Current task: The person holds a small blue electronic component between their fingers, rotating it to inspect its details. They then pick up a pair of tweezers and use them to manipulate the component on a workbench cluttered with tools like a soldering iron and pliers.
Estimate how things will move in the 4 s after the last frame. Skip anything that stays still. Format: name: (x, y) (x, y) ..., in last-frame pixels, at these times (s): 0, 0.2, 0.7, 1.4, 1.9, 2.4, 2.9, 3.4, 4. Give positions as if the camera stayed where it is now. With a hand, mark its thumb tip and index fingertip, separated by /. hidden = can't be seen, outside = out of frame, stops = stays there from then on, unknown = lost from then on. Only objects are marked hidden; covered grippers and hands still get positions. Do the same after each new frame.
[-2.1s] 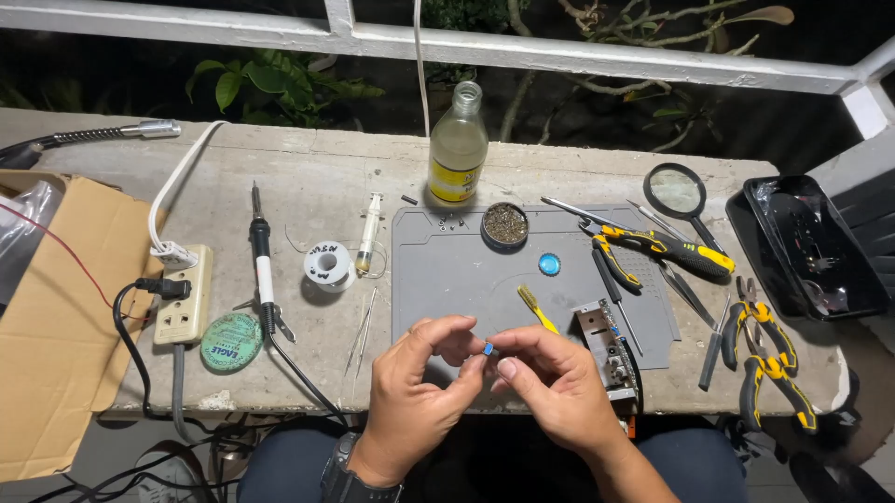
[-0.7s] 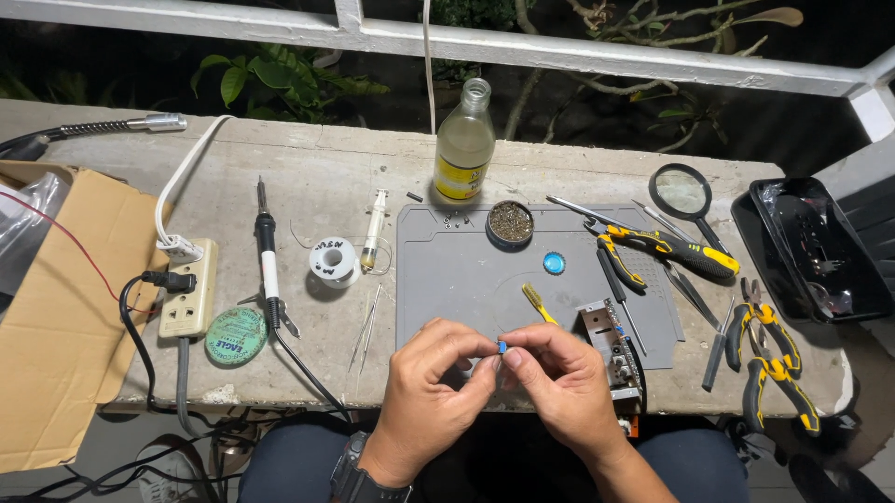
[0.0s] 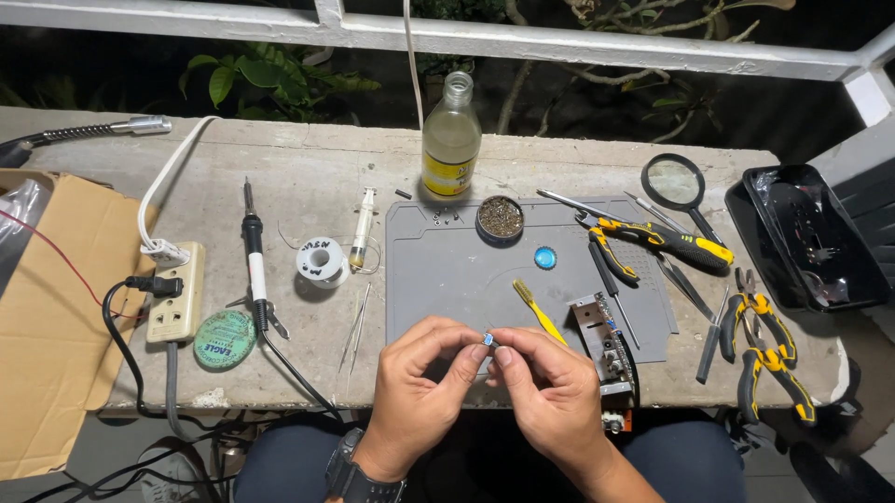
right hand: (502, 352)/(491, 338) (499, 352)/(489, 339) (499, 357)/(492, 341) (502, 355)/(501, 349) (508, 354)/(498, 359) (512, 347)/(507, 372) (507, 344)/(504, 364) (504, 349)/(501, 355) (504, 347)/(495, 344)

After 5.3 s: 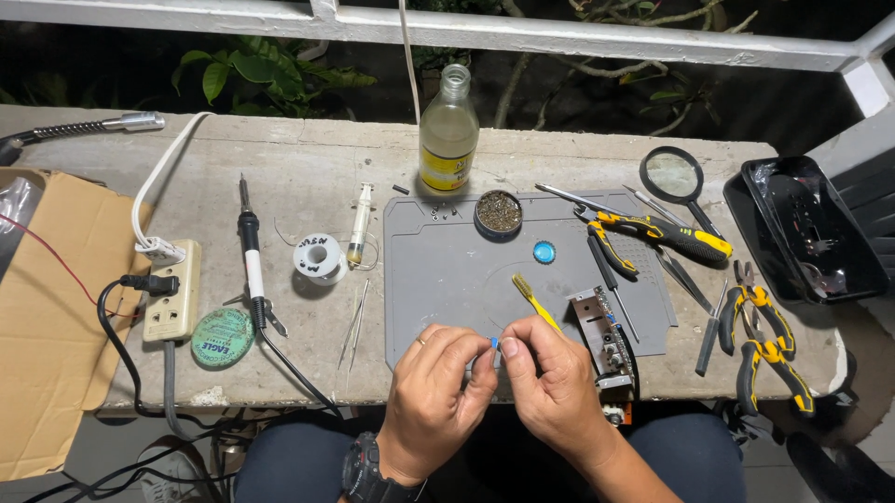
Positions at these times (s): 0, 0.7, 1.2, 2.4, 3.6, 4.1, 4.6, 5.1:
right hand: (511, 341)/(506, 352) (504, 343)/(502, 355) (507, 343)/(503, 350) (609, 351)/(614, 351) (602, 358)/(613, 365) (598, 364)/(607, 356) (598, 363)/(610, 359) (592, 360)/(606, 346)

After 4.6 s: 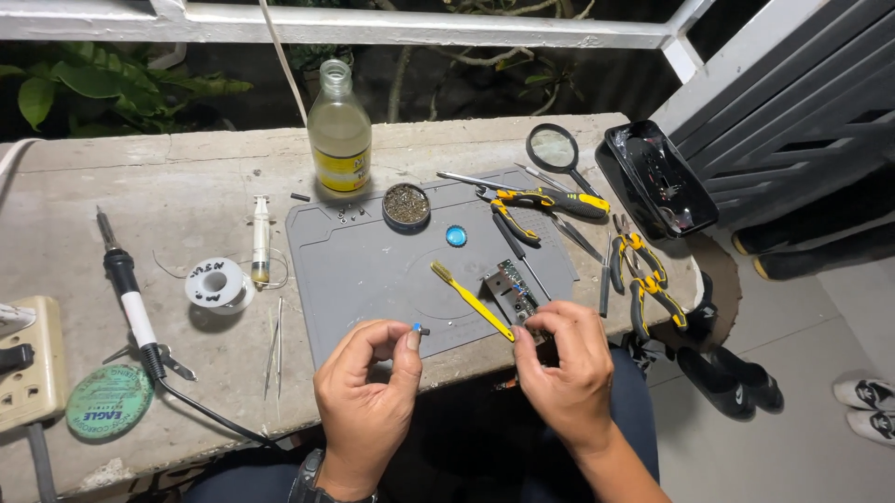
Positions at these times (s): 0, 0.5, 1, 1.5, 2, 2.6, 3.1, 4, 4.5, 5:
small blue electronic component: (418, 328) (419, 329) (417, 329) (411, 326) (407, 326) (434, 322) (434, 327) (436, 341) (435, 346) (438, 348)
left hand: (409, 336)/(411, 336) (411, 336)/(412, 337) (407, 337)/(409, 337) (403, 334)/(404, 334) (400, 330)/(401, 331) (434, 342)/(423, 321) (439, 343)/(430, 322) (428, 341)/(430, 334) (427, 345)/(425, 338) (430, 347)/(429, 341)
right hand: (521, 328)/(530, 322) (516, 326)/(525, 311) (525, 314)/(532, 318) (518, 322)/(523, 309) (421, 331)/(410, 320) (450, 324)/(438, 315) (446, 329)/(441, 324) (446, 337)/(443, 345) stops

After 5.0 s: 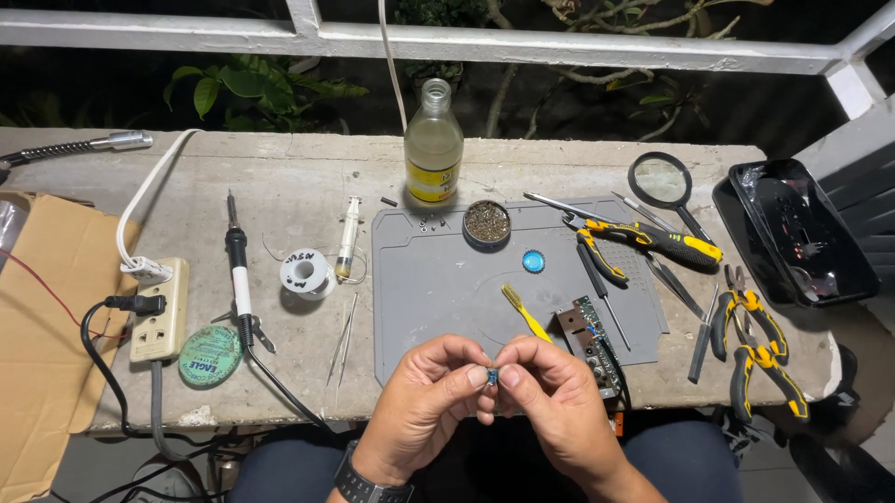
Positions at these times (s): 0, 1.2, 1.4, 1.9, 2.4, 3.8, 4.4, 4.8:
right hand: (503, 368)/(497, 376) (519, 377)/(499, 362) (509, 378)/(501, 371) (520, 383)/(500, 378) (508, 374)/(500, 379) (505, 379)/(499, 374) (507, 377)/(500, 375) (513, 378)/(504, 381)

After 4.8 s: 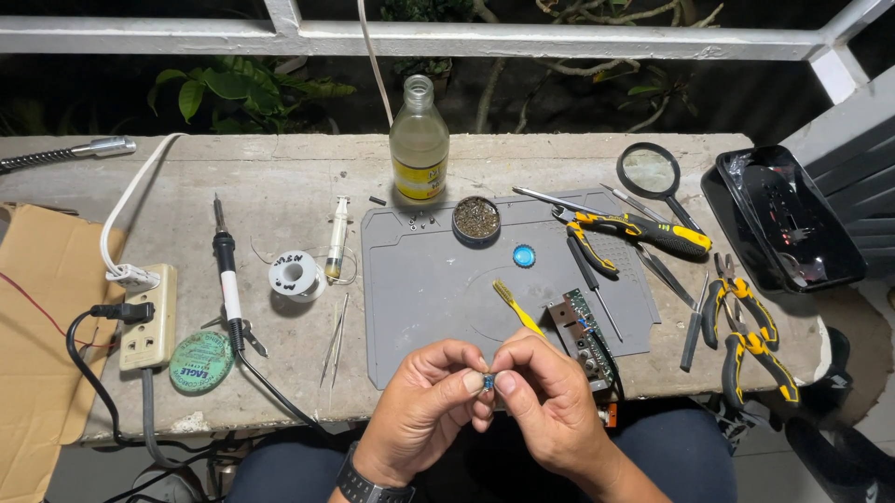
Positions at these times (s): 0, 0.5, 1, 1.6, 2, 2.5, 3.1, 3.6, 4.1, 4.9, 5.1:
small blue electronic component: (488, 381) (485, 381) (485, 376) (492, 376) (484, 361) (492, 367) (484, 364) (474, 350) (466, 345) (453, 336) (460, 349)
thin silver tweezers: (336, 340) (336, 340) (336, 340) (336, 340) (336, 340) (336, 340) (336, 340) (336, 340) (383, 338) (492, 336) (482, 363)
left hand: (480, 377)/(482, 371) (478, 375)/(480, 369) (475, 370)/(477, 366) (485, 371)/(487, 367) (468, 362)/(475, 358) (483, 372)/(483, 366) (473, 366)/(478, 364) (462, 353)/(472, 344) (451, 341)/(451, 327) (445, 342)/(448, 332) (455, 357)/(457, 344)
right hand: (502, 374)/(494, 377) (498, 378)/(493, 374) (502, 374)/(497, 369) (505, 366)/(501, 378) (492, 372)/(490, 350) (497, 372)/(496, 364) (491, 369)/(488, 361) (486, 361)/(477, 346) (343, 350)/(333, 368) (506, 348)/(499, 326) (496, 377)/(491, 363)

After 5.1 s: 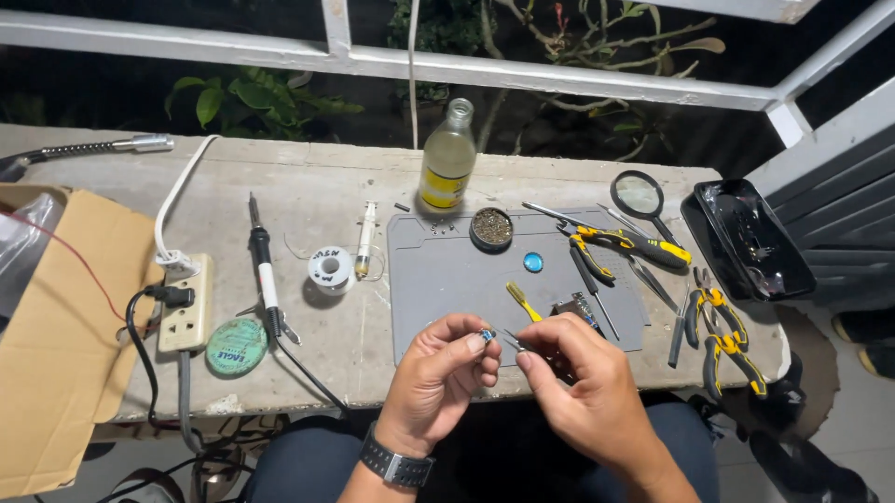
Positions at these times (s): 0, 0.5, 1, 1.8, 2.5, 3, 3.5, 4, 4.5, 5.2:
right hand: (523, 356)/(520, 343) (513, 351)/(508, 336) (512, 350)/(506, 331) (499, 348)/(496, 341) (497, 345)/(492, 342) (501, 345)/(494, 344) (500, 345)/(492, 339) (488, 342)/(484, 338) stops

